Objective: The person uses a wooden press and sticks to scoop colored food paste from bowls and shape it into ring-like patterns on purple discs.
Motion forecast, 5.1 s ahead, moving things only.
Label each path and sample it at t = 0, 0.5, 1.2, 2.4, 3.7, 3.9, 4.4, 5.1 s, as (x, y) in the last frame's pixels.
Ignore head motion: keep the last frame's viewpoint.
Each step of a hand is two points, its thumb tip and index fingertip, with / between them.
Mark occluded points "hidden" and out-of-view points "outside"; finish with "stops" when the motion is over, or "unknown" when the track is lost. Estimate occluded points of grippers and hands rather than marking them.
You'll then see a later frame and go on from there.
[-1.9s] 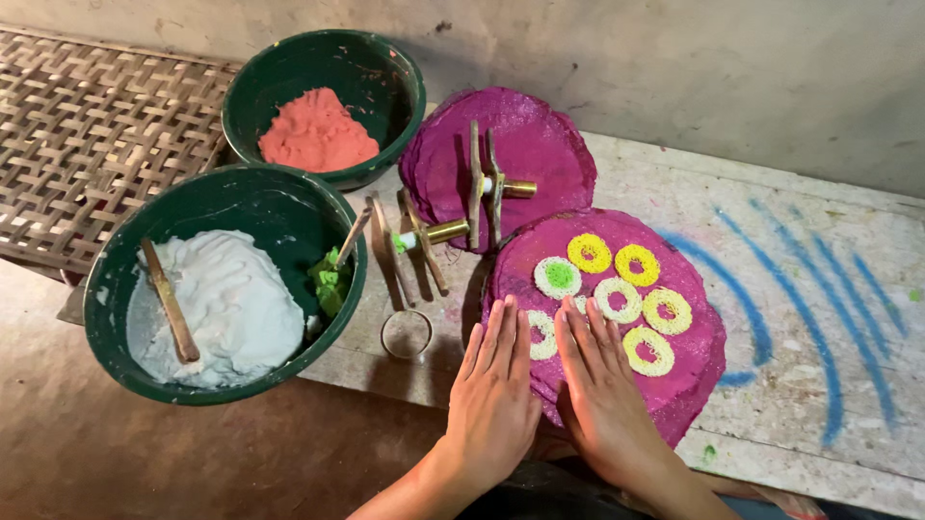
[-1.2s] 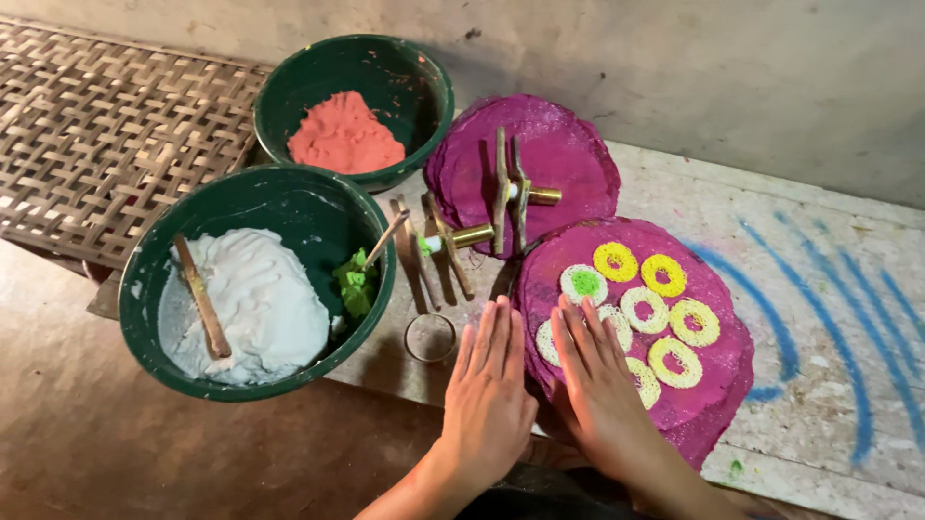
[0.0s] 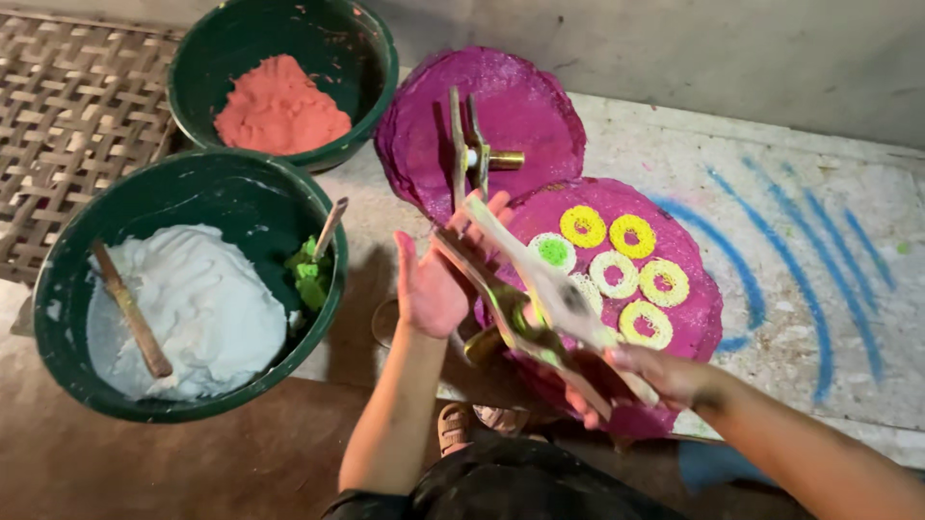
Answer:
wooden press with brass nozzle and green paste: (542, 306) (582, 285) (562, 263) (652, 295) (703, 294) (708, 293) (709, 253) (660, 232)
left hand: (392, 237)/(477, 200) (483, 233)/(498, 222) (472, 206)/(492, 210) (554, 224)/(573, 230) (597, 223)/(625, 238) (600, 221)/(627, 236) (591, 181)/(625, 197) (555, 176)/(581, 192)
right hand: (606, 349)/(563, 378) (643, 301)/(638, 353) (610, 296)/(599, 308) (697, 319)/(683, 363) (742, 315)/(728, 344) (743, 317)/(729, 340) (742, 258)/(728, 286) (688, 251)/(681, 267)

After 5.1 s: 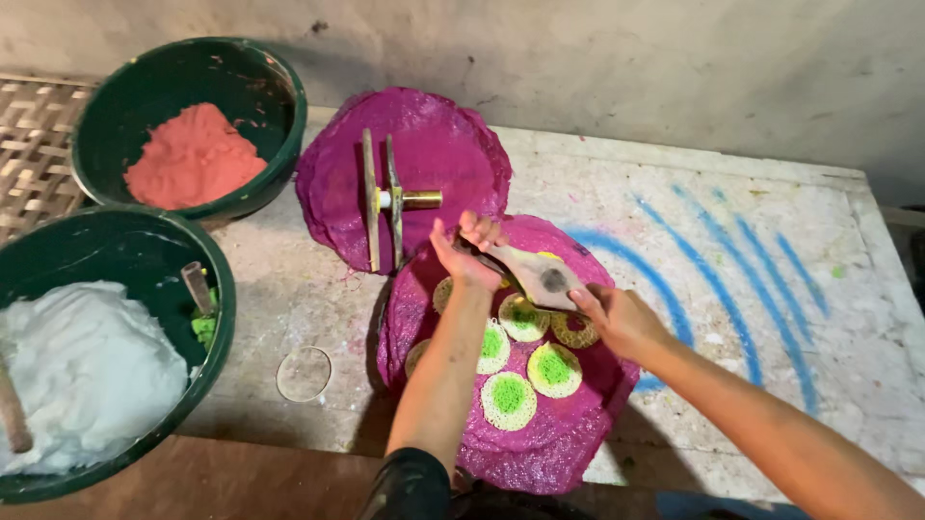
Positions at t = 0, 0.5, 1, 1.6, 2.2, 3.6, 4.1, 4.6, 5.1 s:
wooden press with brass nozzle and green paste: (535, 276) (591, 296) (584, 284) (563, 253) (587, 243) outside outside outside outside
wooden spatula for green paste: (198, 287) (198, 287) (198, 287) (198, 287) (198, 287) (198, 287) (198, 287) (218, 273) (245, 324)
left hand: (439, 217)/(465, 233) (509, 228)/(527, 244) (502, 210)/(523, 229) (483, 185)/(499, 202) (523, 219)/(556, 247) outside/(26, 517) outside (36, 427)/outside (3, 427)/outside
right hand: (575, 292)/(581, 305) (637, 317)/(645, 339) (626, 303)/(633, 324) (598, 263)/(608, 282) (633, 259)/(637, 284) outside (81, 297)/(61, 278) (185, 296)/(194, 291) (217, 342)/(223, 341)

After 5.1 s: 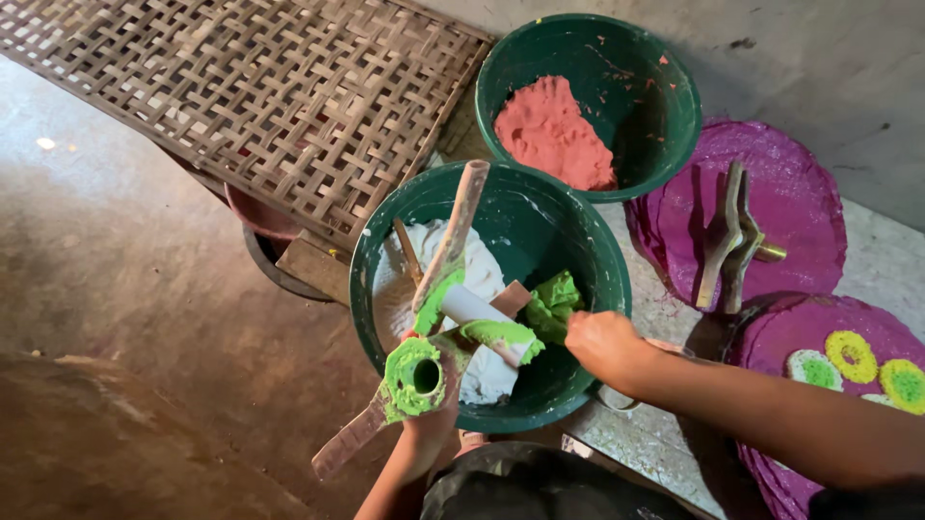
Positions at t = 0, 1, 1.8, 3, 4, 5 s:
wooden press with brass nozzle and green paste: (434, 347) (587, 313) (563, 310) (570, 255) (545, 313) (564, 311)
wooden spatula for green paste: (636, 341) (753, 280) (824, 307) (654, 308) (831, 336) (735, 335)
left hand: (456, 361)/(436, 335) (609, 352)/(597, 305) (573, 336)/(572, 284) (580, 278)/(559, 227) (580, 335)/(564, 283) (571, 335)/(579, 295)
right hand: (590, 343)/(591, 343) (652, 333)/(652, 328) (734, 340)/(717, 332) (662, 337)/(648, 284) (737, 360)/(705, 335) (628, 345)/(627, 338)

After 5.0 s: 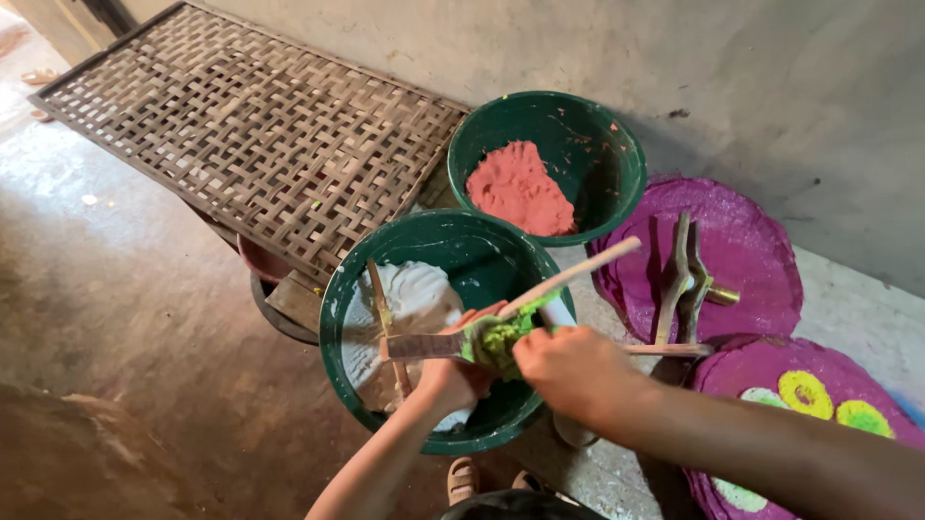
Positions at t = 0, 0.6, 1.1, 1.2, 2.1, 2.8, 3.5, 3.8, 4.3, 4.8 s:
wooden press with brass nozzle and green paste: (494, 332) (450, 269) (382, 235) (384, 242) outside outside (880, 495) (856, 476) (874, 455) (862, 452)
wooden spatula for green paste: (636, 350) (530, 341) (595, 340) (605, 343) (610, 333) stops
purple disc with white and yellow paste rings: (809, 441) (809, 441) (809, 441) (809, 441) (809, 441) (844, 480) (849, 494) (859, 515) stops
stack of purple discs: (802, 441) (802, 441) (802, 441) (802, 441) (802, 441) (861, 511) (889, 516) (881, 515) stops
left hand: (502, 355)/(507, 318) (464, 289)/(442, 232) (403, 251)/(390, 217) (405, 263)/(389, 225) outside (834, 416)/(844, 395) (751, 421)/(720, 366) (859, 321)/outside (882, 305)/(912, 314) (868, 301)/(895, 321)
right hand: (538, 359)/(539, 352) (542, 360)/(520, 321) (574, 350)/(544, 329) (550, 348)/(558, 346) outside outside outside outside outside outside

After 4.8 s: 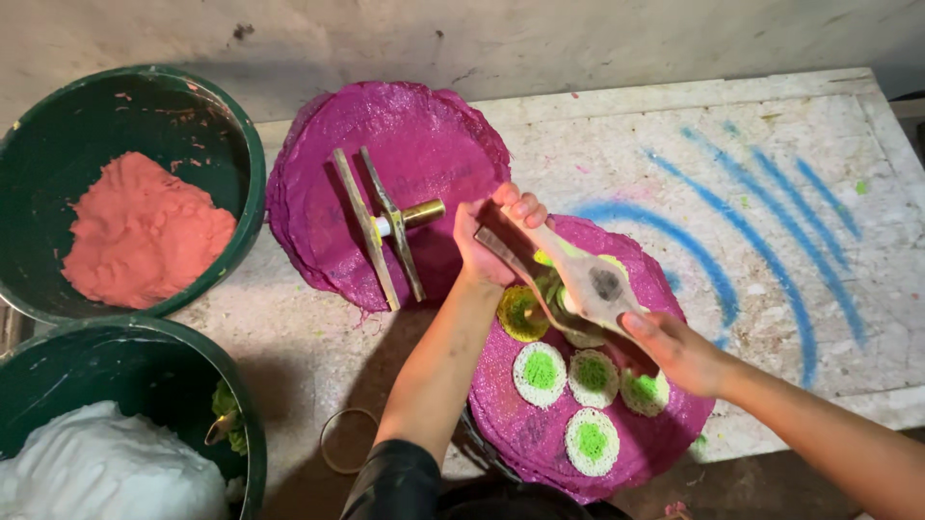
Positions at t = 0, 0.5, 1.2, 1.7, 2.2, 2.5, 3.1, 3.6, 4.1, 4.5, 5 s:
wooden press with brass nozzle and green paste: (578, 286) (719, 286) (725, 328) (732, 328) (732, 328) (732, 328) (732, 328) (741, 321) (779, 287) (725, 259) (537, 366)
thin ring mold: (350, 441) (350, 441) (350, 441) (350, 441) hidden hidden hidden hidden (386, 448) (495, 417) (473, 439)
purple disc with white and yellow paste rings: (585, 351) (585, 351) (532, 352) (537, 346) (565, 343) (731, 287) (813, 179) (801, 177) stops
left hand: (478, 191)/(502, 203) (481, 321)/(436, 271) (423, 359)/(397, 323) (427, 360)/(416, 346) (513, 286)/(506, 288) (698, 224)/(688, 228) (796, 144)/(772, 136) (489, 317)/(481, 302) (358, 442)/(347, 442) (461, 413)/(452, 411) (336, 390)/(399, 379)
right hand: (626, 315)/(613, 357) (747, 362)/(736, 339) (732, 376)/(793, 368) (649, 350)/(656, 346) (714, 311)/(718, 309) outside outside (800, 409)/(867, 332) (806, 369)/(840, 346) (736, 387)/(721, 347) (599, 392)/(604, 439)

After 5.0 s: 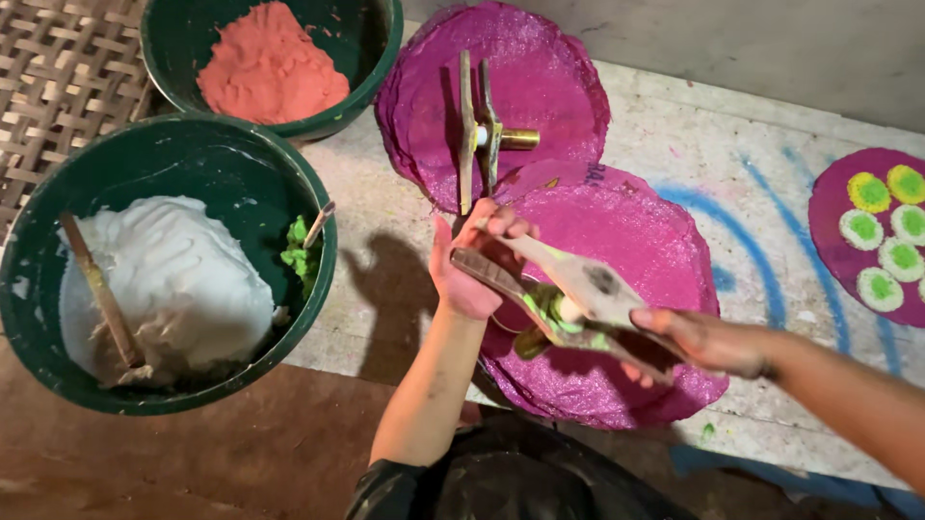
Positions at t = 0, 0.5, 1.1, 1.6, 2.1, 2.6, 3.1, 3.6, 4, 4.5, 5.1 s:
wooden press with brass nozzle and green paste: (571, 303) (533, 288) (524, 276) (646, 262) (707, 261) (716, 260) (591, 259) (536, 237) (548, 213) (561, 228) (693, 232)
thin ring mold: (513, 308) (513, 308) (513, 308) (521, 300) (519, 305) (533, 265) (534, 248) stops
left hand: (426, 215)/(480, 221) (409, 226)/(435, 237) (401, 207)/(430, 222) (528, 325)/(506, 249) (520, 269)/(515, 247) (514, 245)/(511, 242) (493, 156)/(530, 176) (422, 163)/(451, 186) (436, 146)/(462, 172) (454, 169)/(484, 188) (550, 274)/(518, 211)
right hand: (636, 308)/(620, 362) (574, 297)/(597, 344) (558, 294)/(561, 308) (699, 294)/(668, 325) (773, 308)/(690, 312) (781, 310)/(695, 308) (658, 278)/(646, 326) (575, 233)/(591, 272) (579, 217)/(602, 234) (614, 231)/(635, 257) (759, 283)/(705, 296)

